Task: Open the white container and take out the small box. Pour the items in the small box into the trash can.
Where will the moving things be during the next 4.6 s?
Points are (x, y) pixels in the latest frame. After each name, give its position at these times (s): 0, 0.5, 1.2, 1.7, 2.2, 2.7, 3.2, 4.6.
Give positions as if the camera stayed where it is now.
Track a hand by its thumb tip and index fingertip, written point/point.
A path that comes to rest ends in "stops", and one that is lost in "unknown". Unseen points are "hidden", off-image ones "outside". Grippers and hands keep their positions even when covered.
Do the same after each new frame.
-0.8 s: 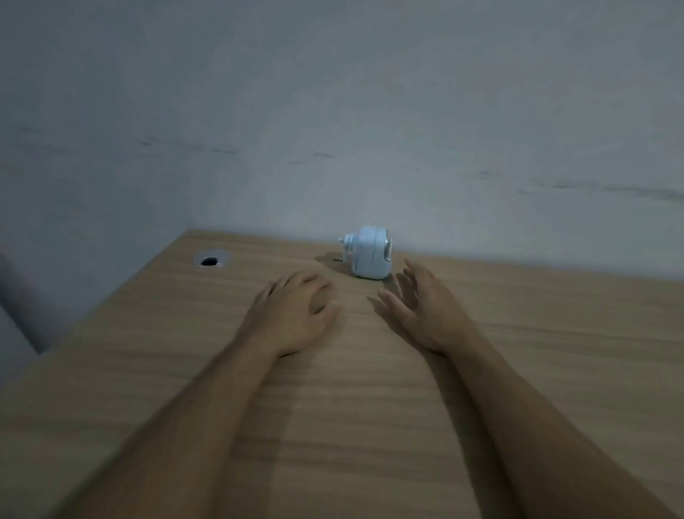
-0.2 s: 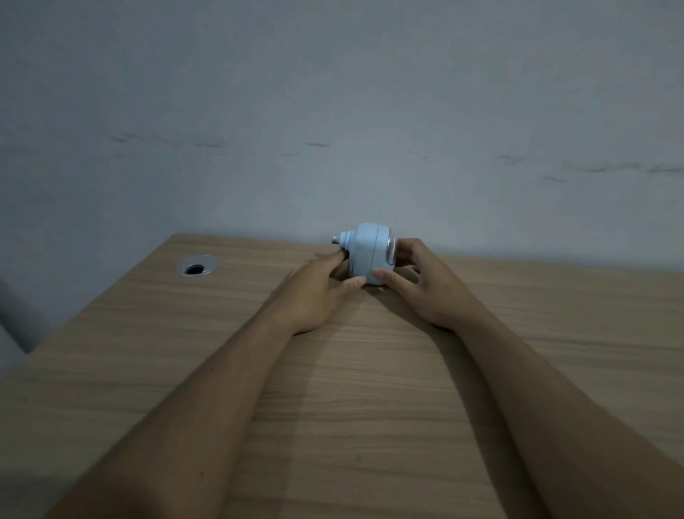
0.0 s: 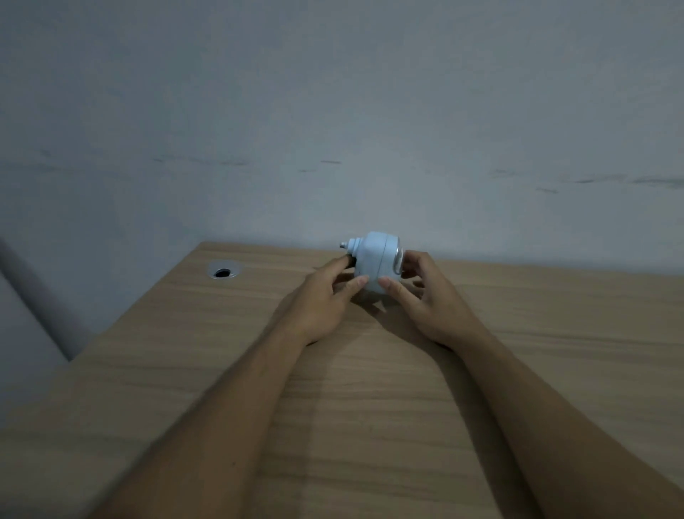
pale blue-white pencil sharpener: (377, 260) (323, 370) (269, 508) (265, 442) (263, 452) (227, 490) stops
small translucent blue box: hidden hidden hidden (232, 444) (181, 472) outside hidden outside
brown pencil shavings: hidden hidden hidden hidden (214, 441) (49, 438) outside hidden
left hand: (370, 274)/(365, 251) (313, 393)/(304, 344) outside/(254, 446) (221, 488)/(214, 405) outside/(156, 429) outside unknown
right hand: (383, 282)/(393, 258) (337, 396)/(348, 341) outside/(299, 453) (283, 465)/(288, 398) (280, 481)/(299, 353) outside/(12, 353) unknown

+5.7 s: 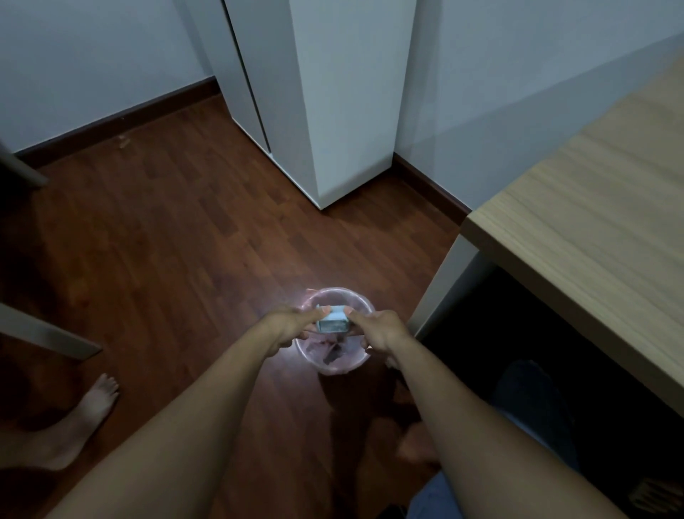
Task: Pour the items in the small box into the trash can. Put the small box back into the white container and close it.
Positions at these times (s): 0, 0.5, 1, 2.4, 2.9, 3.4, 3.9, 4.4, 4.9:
small translucent blue box: (333, 319) (323, 253) (384, 97) outside hidden hidden hidden hidden hidden
left hand: (330, 307)/(319, 321) (317, 283)/(314, 242) (368, 118)/(363, 60) outside outside outside outside outside outside
right hand: (348, 310)/(352, 326) (330, 272)/(340, 238) (423, 95)/(429, 60) outside outside outside outside outside outside

